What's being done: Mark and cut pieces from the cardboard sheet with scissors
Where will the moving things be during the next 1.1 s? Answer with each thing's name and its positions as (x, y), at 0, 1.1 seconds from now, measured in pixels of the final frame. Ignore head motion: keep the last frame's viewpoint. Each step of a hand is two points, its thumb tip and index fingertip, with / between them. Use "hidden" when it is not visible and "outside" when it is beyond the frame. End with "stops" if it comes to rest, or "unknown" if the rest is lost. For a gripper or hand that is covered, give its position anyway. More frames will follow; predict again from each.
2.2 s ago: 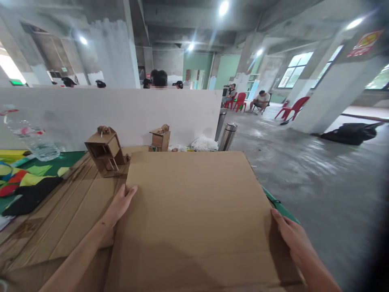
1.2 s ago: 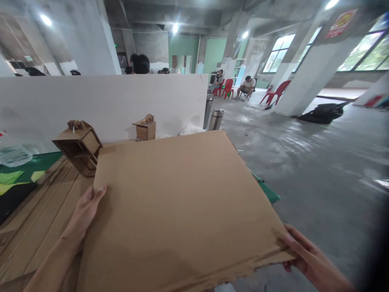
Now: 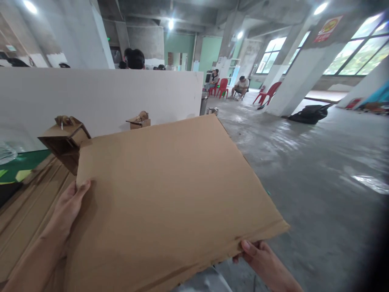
large cardboard sheet: (165, 199) (175, 208)
left hand: (94, 180)/(94, 178) (92, 187)/(93, 187)

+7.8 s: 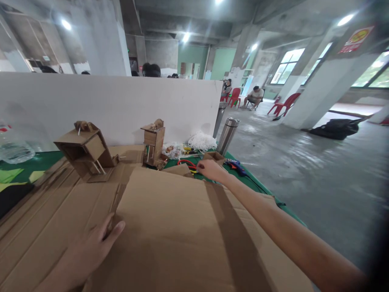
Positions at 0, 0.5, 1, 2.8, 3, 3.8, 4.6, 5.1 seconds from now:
large cardboard sheet: (195, 241) (194, 242) (193, 240) (192, 236) (225, 231) (241, 236) (221, 224) (215, 212)
notched cardboard offcut: (178, 170) (178, 170) (175, 170) (134, 164) (127, 188) (129, 183) stops
thin wooden stick: hidden hidden hidden hidden (163, 193) (163, 193) (173, 173) (173, 177)
right hand: (197, 169)/(198, 167) (188, 177)/(187, 175) (182, 167)/(182, 167) (189, 167)/(199, 182) (238, 158)/(246, 178) (236, 166)/(244, 184) (176, 166)/(188, 176) (178, 168)/(184, 175)

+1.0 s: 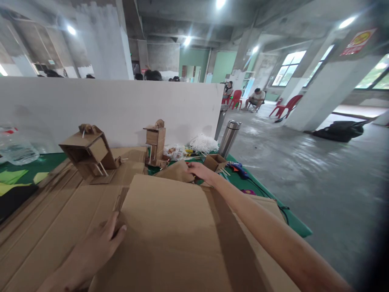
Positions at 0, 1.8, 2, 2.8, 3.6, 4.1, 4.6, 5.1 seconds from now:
large cardboard sheet: (194, 243) (194, 239) (227, 234) (243, 239) (222, 227) (216, 215) (227, 215) (219, 207)
notched cardboard offcut: (176, 172) (136, 166) (129, 189) stops
thin wooden stick: hidden hidden (165, 195) (165, 195) (174, 175) (174, 179) (180, 184) (181, 182)
left hand: (123, 227)/(122, 215) (127, 192)/(127, 192) (124, 196)/(123, 200) (164, 213)/(158, 217) (159, 179)/(160, 181) (163, 181)/(164, 182) (162, 185)/(162, 183) (161, 185)/(160, 187)
right hand: (183, 169)/(183, 169) (190, 169)/(201, 184) (240, 160)/(247, 180) (238, 169)/(245, 186) (177, 168)/(189, 178) (180, 170)/(186, 177) (194, 177)/(201, 182) (200, 181)/(199, 179)

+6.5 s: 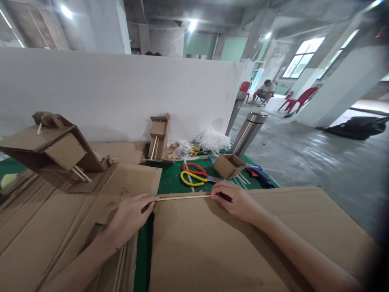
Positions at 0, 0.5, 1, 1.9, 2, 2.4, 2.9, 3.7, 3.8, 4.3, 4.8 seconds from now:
large cardboard sheet: (249, 243) (253, 247) (257, 247) (288, 278) (289, 279) outside (298, 289) (239, 242) stops
thin wooden stick: (184, 197) (184, 198) (184, 197) (234, 213) (236, 213) (267, 223) (218, 210) (167, 197) stops
yellow patterned pencil: hidden hidden hidden (210, 268) (210, 268) (210, 268) (178, 222) (144, 175) (143, 177) (146, 186) (144, 187)
left hand: (153, 202)/(160, 201) (154, 202)/(159, 200) (154, 203)/(159, 201) (143, 196)/(150, 198) (143, 195)/(150, 197) (179, 227)/(189, 214) (187, 205)/(185, 197) (144, 186)/(146, 190) (144, 189)/(145, 192) (145, 195)/(147, 199) (144, 196)/(147, 198)

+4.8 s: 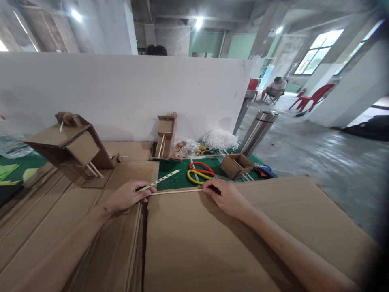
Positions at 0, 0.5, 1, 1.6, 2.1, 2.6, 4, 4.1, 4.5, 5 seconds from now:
yellow patterned pencil: (159, 181) (160, 180) (162, 181) (163, 180) (164, 179) (164, 180) (179, 175) (192, 182) (208, 188) (200, 188)
left hand: (154, 191)/(156, 193) (154, 191)/(156, 192) (155, 191)/(156, 192) (154, 191)/(156, 193) (155, 190)/(157, 191) (155, 190)/(157, 192) (164, 187)/(165, 189) (174, 194)/(173, 193) (181, 193)/(184, 193) (181, 195)/(184, 194)
right hand: (206, 188)/(204, 191) (206, 188)/(204, 191) (206, 188)/(204, 192) (205, 188)/(204, 191) (205, 188)/(204, 192) (206, 188)/(204, 192) (206, 189)/(204, 192) (206, 188)/(204, 192) (208, 190)/(203, 191) (213, 191)/(203, 183)

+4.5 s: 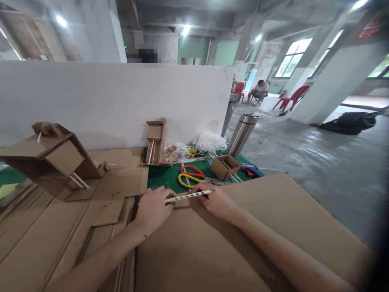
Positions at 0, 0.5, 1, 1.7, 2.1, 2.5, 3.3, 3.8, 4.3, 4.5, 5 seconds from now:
yellow patterned pencil: (190, 195) (188, 195) (186, 198) (230, 186) (231, 183) (230, 184) (229, 182) (229, 182) (235, 182) (239, 185) (231, 182)
right hand: (197, 194)/(192, 195) (201, 195)/(192, 188) (196, 196)/(193, 195) (195, 177)/(196, 190) (198, 179)/(209, 193) (198, 179)/(207, 193) (200, 179)/(208, 192) (201, 179)/(209, 192) (209, 170)/(204, 183) (203, 174)/(204, 191) (198, 179)/(207, 193)

